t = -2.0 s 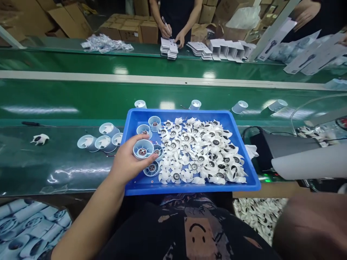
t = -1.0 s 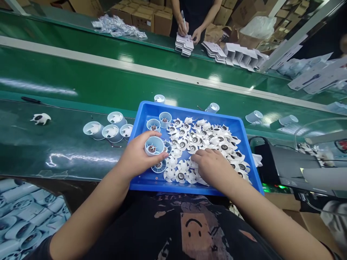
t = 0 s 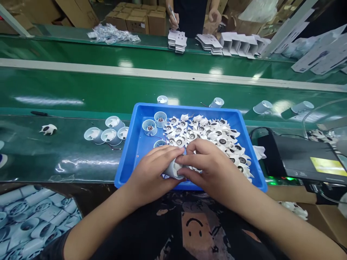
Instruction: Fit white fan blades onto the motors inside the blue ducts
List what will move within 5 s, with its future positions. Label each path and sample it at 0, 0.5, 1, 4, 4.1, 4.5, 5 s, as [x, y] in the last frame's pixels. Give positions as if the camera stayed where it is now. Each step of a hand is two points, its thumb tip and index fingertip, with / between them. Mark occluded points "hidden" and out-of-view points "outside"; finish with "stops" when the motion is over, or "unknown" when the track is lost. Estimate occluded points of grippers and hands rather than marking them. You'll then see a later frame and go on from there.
light blue duct with motor: [174, 168] [149, 136] [113, 99] [148, 98] stops
light blue duct with motor: [149, 128] [149, 128] [149, 128] [153, 145] [155, 147] [154, 148] [160, 153]
white fan blade: [178, 166] [149, 133] [113, 95] [148, 97] stops
left hand: [182, 172]/[187, 153] [156, 145]/[150, 119] [120, 99]/[115, 94] [166, 148]/[158, 134] [167, 149]/[159, 135] [164, 153]/[160, 139] [163, 162]/[164, 137]
right hand: [181, 166]/[178, 166] [213, 178]/[200, 173] [220, 188]/[211, 178] unknown

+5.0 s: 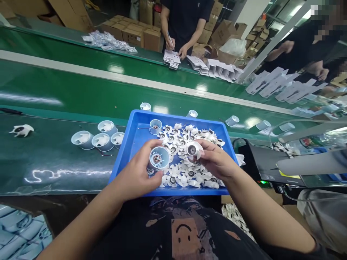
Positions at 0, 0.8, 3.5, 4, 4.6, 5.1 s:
light blue duct with motor: [159, 159] [170, 173] [137, 109] stops
light blue duct with motor: [156, 127] [156, 127] [212, 180] [178, 161] [148, 149] [158, 155]
white fan blade: [194, 150] [174, 167] [137, 107] stops
white tapered dispenser tube: [309, 164] [309, 164] hidden hidden [297, 154] [297, 154]
left hand: [161, 168]/[162, 143] [178, 175]/[178, 156] [231, 191]/[225, 172] [191, 172]/[187, 143] [160, 154]/[151, 138] [164, 162]/[165, 141]
right hand: [195, 150]/[189, 147] [171, 172]/[170, 169] unknown

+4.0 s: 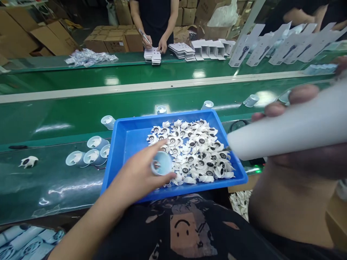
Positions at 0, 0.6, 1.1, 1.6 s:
light blue duct with motor: [161, 165] [134, 157] [139, 163] [152, 174]
white fan blade: hidden hidden [180, 148] [151, 173]
left hand: [173, 174]/[167, 143] [145, 160]/[136, 146] [146, 169]/[142, 148] [155, 176]/[155, 161]

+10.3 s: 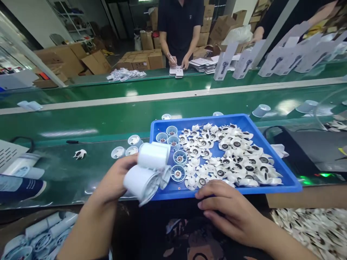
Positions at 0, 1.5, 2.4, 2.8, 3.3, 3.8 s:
bunch of light blue ducts: hidden [170, 160] [171, 161] [171, 164] [166, 155] [195, 134]
pile of white fan blades: [228, 157] [227, 142] [232, 159] [230, 155] [233, 156] [235, 156]
right hand: [208, 209]/[200, 210] [215, 184]/[200, 187] [214, 151]/[205, 146] [193, 161]/[183, 150] [205, 155]/[202, 147] [207, 153]/[204, 146]

